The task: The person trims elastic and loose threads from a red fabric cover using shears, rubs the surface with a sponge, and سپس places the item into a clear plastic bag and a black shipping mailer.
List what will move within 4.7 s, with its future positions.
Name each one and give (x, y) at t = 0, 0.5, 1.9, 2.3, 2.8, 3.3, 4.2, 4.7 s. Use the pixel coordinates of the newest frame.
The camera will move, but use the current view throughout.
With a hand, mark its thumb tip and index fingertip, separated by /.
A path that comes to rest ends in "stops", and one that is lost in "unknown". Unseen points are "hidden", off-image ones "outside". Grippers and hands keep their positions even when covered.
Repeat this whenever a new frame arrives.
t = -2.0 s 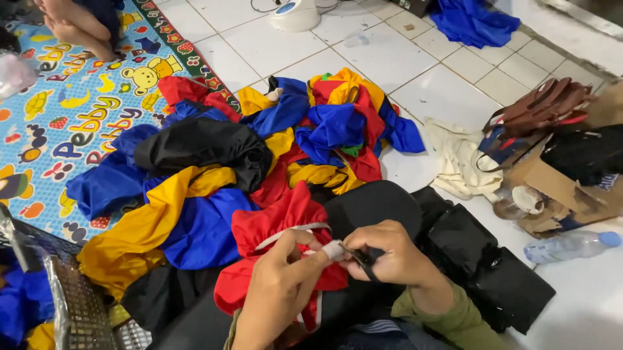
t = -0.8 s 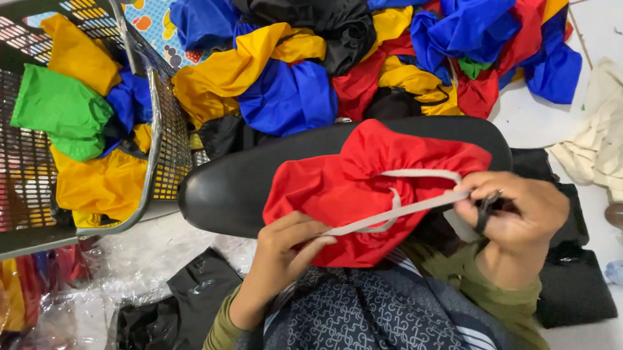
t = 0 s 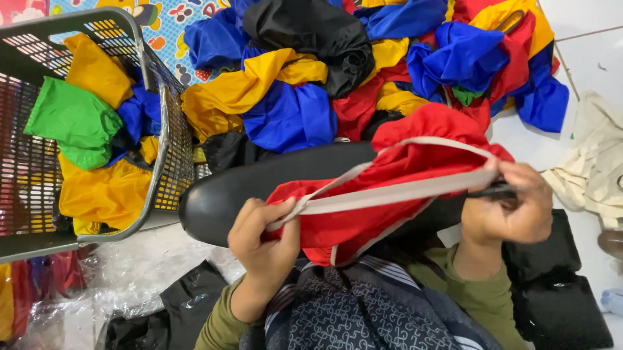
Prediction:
red fabric cover with white elastic trim: (389, 185) (391, 240) (391, 187) (386, 200) (355, 222) (355, 160) (340, 150) (339, 136)
black-handled scissors: (496, 190) (585, 305) (527, 175) (542, 171) (399, 208) (404, 145) (386, 92) (370, 100)
left hand: (286, 208)/(292, 205) (264, 273)/(276, 309) (249, 207)/(274, 168) (269, 221)/(278, 181) (316, 211)/(331, 194) (327, 99)/(344, 40) (348, 99)/(346, 94) (327, 82)/(322, 54)
right hand: (497, 156)/(507, 172) (550, 286)/(580, 285) (496, 168)/(511, 168) (521, 150)/(525, 165) (370, 229)/(381, 201) (365, 161)/(387, 124) (353, 112)/(372, 88) (356, 98)/(357, 88)

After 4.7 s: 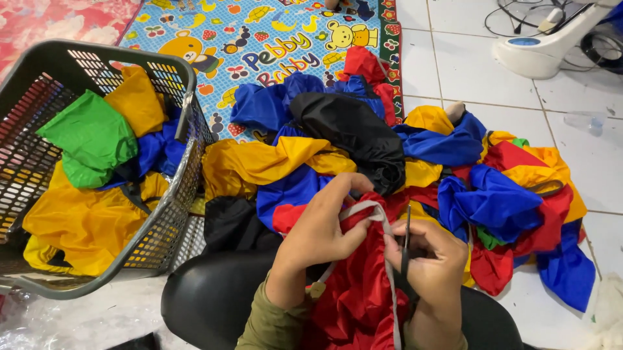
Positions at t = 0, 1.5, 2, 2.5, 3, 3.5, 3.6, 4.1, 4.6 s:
red fabric cover with white elastic trim: (362, 282) (398, 343) (389, 334) (387, 306) (381, 297) (389, 298) (388, 299) (393, 296) (396, 302)
black-handled scissors: (406, 248) (464, 278) (448, 270) (468, 263) (439, 277) (419, 262) (415, 257) (411, 246) (412, 247)
left hand: (367, 220)/(371, 192) (428, 275)/(448, 278) (404, 270)/(416, 275) (393, 218)/(402, 217) (381, 201)/(394, 199) (404, 222)/(408, 197) (406, 225)/(411, 199) (402, 226)/(392, 190) (407, 229)/(396, 196)
right hand: (390, 238)/(395, 231) (436, 269)/(443, 261) (422, 252)/(432, 250) (438, 243)/(457, 247) (396, 281)/(430, 257) (394, 264)/(428, 256) (409, 259)/(423, 253) (431, 269)/(420, 248) (425, 267)/(419, 244)

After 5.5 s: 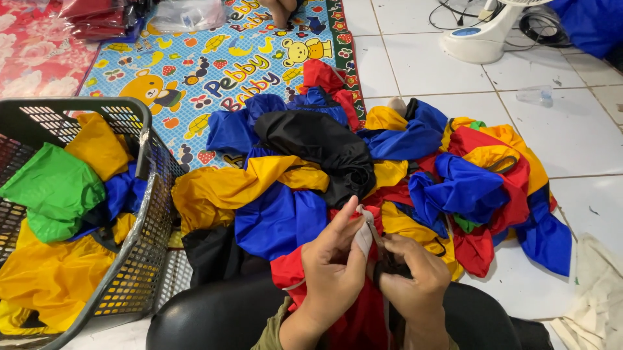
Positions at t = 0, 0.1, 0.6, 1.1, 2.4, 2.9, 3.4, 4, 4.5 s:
red fabric cover with white elastic trim: (362, 306) (363, 306) (362, 304) (357, 291) (337, 265) (332, 268) (335, 264) (335, 254) (338, 252)
black-handled scissors: (381, 248) (382, 248) (385, 250) (418, 242) (413, 229) (416, 233) (426, 223) (408, 214) (467, 286)
left hand: (366, 233)/(353, 199) (368, 234)/(356, 202) (364, 231)/(359, 202) (339, 237)/(355, 209) (314, 203)/(326, 199) (296, 221)/(307, 221) (299, 213)/(312, 211) (295, 210)/(312, 204) (193, 254)/(204, 217)
right hand: (393, 263)/(388, 244) (393, 259)/(389, 243) (404, 267)/(392, 245) (384, 243)/(396, 218) (399, 227)/(412, 214) (394, 242)/(397, 226) (412, 229)/(409, 213) (403, 216)/(404, 199) (426, 282)/(451, 261)

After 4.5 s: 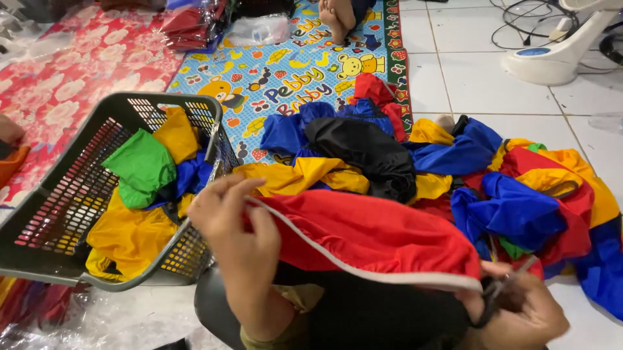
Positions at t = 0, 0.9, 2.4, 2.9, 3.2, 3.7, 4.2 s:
red fabric cover with white elastic trim: (370, 233) (353, 208) (355, 197) (338, 201) (332, 203) (355, 207) (361, 215)
black-handled scissors: (496, 290) (443, 231) (376, 230) (402, 228) (421, 231) (441, 227) (420, 248)
left hand: (250, 212)/(263, 184) (314, 183)/(320, 195) (337, 192)/(339, 191) (304, 179)/(297, 157) (391, 252)/(390, 210) (386, 208)/(384, 220) (385, 210)/(385, 195)
right hand: (453, 278)/(483, 265) (423, 233)/(438, 214) (356, 236)/(376, 225) (382, 232)/(385, 220) (397, 234)/(400, 229) (416, 220)/(423, 215) (387, 244)/(415, 234)

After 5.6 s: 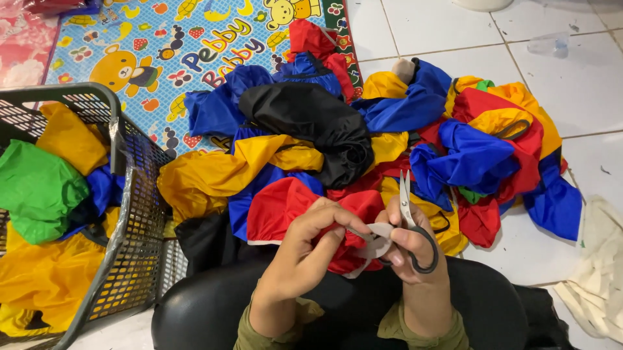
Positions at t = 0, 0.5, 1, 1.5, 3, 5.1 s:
red fabric cover with white elastic trim: (316, 222) (317, 223) (318, 225) (325, 229) (323, 231) outside
black-handled scissors: (410, 222) (418, 216) (412, 218) (403, 250) (389, 250) hidden
left hand: (339, 229)/(366, 233) (337, 237)/(369, 218) (355, 239)/(367, 215) (352, 235)/(351, 206) (348, 238)/(347, 198) (204, 343)/outside
right hand: (391, 231)/(394, 226) (405, 227)/(403, 220) (388, 217)/(400, 215) (369, 250)/(402, 232) (407, 237)/(392, 231) outside

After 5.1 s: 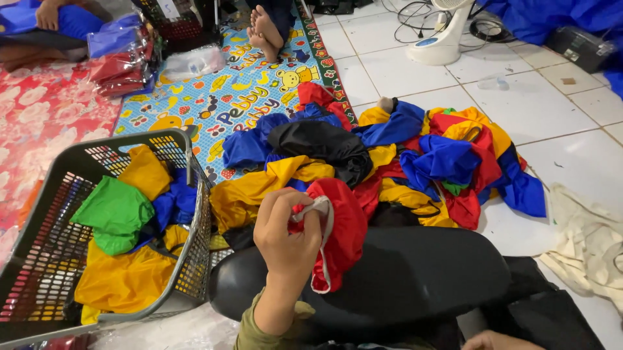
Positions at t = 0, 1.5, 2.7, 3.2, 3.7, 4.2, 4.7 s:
red fabric cover with white elastic trim: (333, 228) (336, 194) (338, 241) (336, 238) (339, 259) (228, 233) (283, 202)
left hand: (302, 204)/(310, 204) (134, 186)/(114, 195) (303, 247)/(315, 230) (296, 266)/(293, 251) (274, 286)/(309, 267) (172, 247)/(196, 221) (178, 199)/(181, 190)
right hand: outside (559, 163)/(547, 138) (553, 240)/(542, 218) (358, 243)/(377, 211) (332, 297)/(332, 293) (450, 234)/(452, 241) (377, 194)/(390, 173)

